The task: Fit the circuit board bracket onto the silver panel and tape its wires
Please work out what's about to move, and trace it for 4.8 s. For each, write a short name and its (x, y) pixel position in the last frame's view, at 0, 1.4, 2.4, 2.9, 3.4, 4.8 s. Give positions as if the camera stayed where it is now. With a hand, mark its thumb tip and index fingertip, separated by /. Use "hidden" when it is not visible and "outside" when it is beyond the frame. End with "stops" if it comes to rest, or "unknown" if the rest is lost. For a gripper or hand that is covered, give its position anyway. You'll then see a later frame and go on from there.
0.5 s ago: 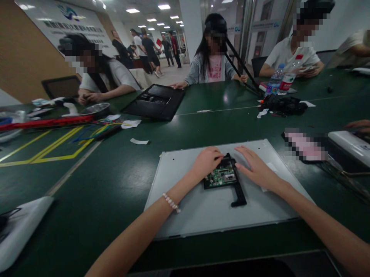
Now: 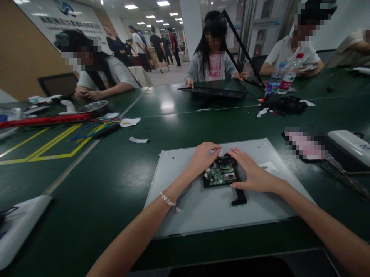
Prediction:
long white tape strip: (138, 140) (168, 167) (177, 196) (179, 192) (177, 193) (172, 200)
short white tape strip: (221, 153) (209, 166) stops
left hand: (219, 149)/(221, 149) (171, 173)/(176, 176) (182, 201)/(188, 191) (186, 198)/(192, 189) (188, 198)/(191, 187) (149, 201)/(144, 189)
right hand: (231, 184)/(228, 152) (238, 172)/(234, 150) (198, 199)/(192, 201) (198, 200)/(197, 204) (200, 238)/(191, 209) (310, 171)/(296, 160)

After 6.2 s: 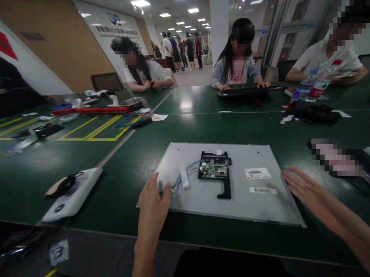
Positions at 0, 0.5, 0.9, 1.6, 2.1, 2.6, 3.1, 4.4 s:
silver metal panel: (220, 181) (203, 178) (190, 175) (169, 170) stops
black circuit board bracket with wires: (214, 168) (214, 168) (214, 168) (214, 168) (214, 168) (166, 155) (161, 146) (158, 149)
left hand: (167, 183)/(159, 173) (164, 188)/(154, 177) (164, 190)/(153, 180) (165, 192)/(153, 182) (171, 186)/(162, 173) (174, 167)/(171, 157) (169, 153)/(166, 149) (153, 131)/(155, 132)
right hand: (300, 180)/(288, 168) (265, 190)/(260, 169) (238, 218)/(227, 185) (210, 207)/(203, 181) (204, 205)/(201, 181) (204, 203)/(201, 180) unknown

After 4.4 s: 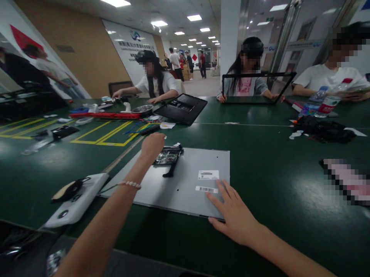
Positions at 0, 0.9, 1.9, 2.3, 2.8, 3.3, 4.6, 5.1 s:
silver metal panel: (176, 179) (176, 180) (181, 187) (194, 195) (225, 207) (246, 208) stops
black circuit board bracket with wires: (169, 157) (169, 157) (169, 157) (169, 157) (169, 157) (169, 157) (237, 179) (254, 195)
left hand: (163, 139)/(164, 140) (146, 146)/(146, 148) (145, 152)/(145, 153) (148, 157)/(150, 156) (170, 167)/(172, 162) (189, 171)/(191, 165) (226, 194)/(230, 159) (243, 214)/(249, 172)
right hand: (209, 220)/(207, 193) (224, 185)/(228, 170) (231, 185)/(226, 180) (247, 191)/(242, 184) (289, 197)/(285, 184) (318, 198)/(320, 184) (248, 191)/(241, 159) (266, 209)/(261, 176)

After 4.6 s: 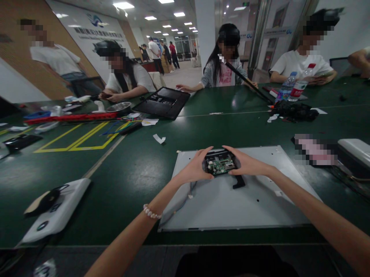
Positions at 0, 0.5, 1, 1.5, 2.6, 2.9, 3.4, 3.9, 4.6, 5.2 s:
black circuit board bracket with wires: (221, 164) (236, 175) (235, 176) (235, 176) (230, 175) stops
left hand: (213, 179)/(214, 148) (228, 193)/(231, 156) (213, 195)/(209, 160) unknown
right hand: (231, 173)/(223, 146) (248, 185)/(241, 158) (261, 186)/(256, 165) (253, 181)/(250, 159) (243, 177)/(238, 154) stops

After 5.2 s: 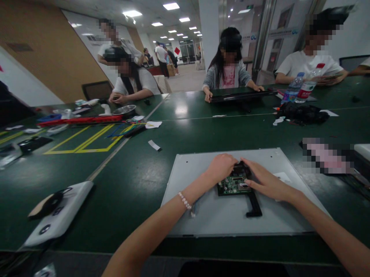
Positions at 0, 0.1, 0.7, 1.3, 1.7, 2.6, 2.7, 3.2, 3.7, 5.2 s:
black circuit board bracket with wires: (234, 182) (234, 180) (232, 180) (231, 180) (230, 181) (232, 189) (232, 188) (232, 187) (151, 183) (151, 183)
long white tape strip: (154, 145) (154, 145) (154, 145) (154, 146) (159, 145) (200, 198) (199, 198) (202, 194) (204, 193) (115, 177)
left hand: (233, 165)/(234, 166) (233, 165)/(235, 166) (175, 141)/(174, 132) (158, 150)/(158, 148) (158, 144)/(159, 144) (212, 202)/(213, 199) (212, 201)/(213, 199) (206, 197)/(205, 187) (205, 197)/(205, 185) (162, 195)/(154, 182)

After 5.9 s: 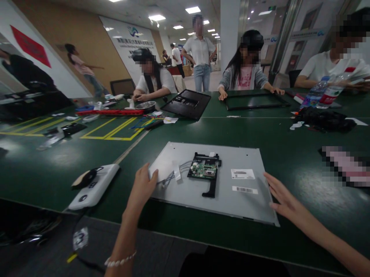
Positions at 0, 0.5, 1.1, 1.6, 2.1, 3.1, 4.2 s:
silver metal panel: (212, 180) (195, 174) (183, 171) (181, 170) (181, 170) (181, 170) (184, 171)
black circuit board bracket with wires: (204, 168) (204, 168) (204, 168) (174, 150) stops
left hand: (156, 170)/(150, 164) (152, 173)/(147, 165) (183, 178)/(177, 161) (180, 161)/(177, 151) (177, 156)/(172, 147) (172, 135)/(173, 136) (147, 140)/(147, 144)
right hand: (269, 202)/(266, 175) (236, 219)/(227, 192) (220, 209)/(212, 186) (218, 208)/(212, 184) (219, 207)/(213, 184) (218, 207)/(211, 185) (220, 173)/(224, 159)

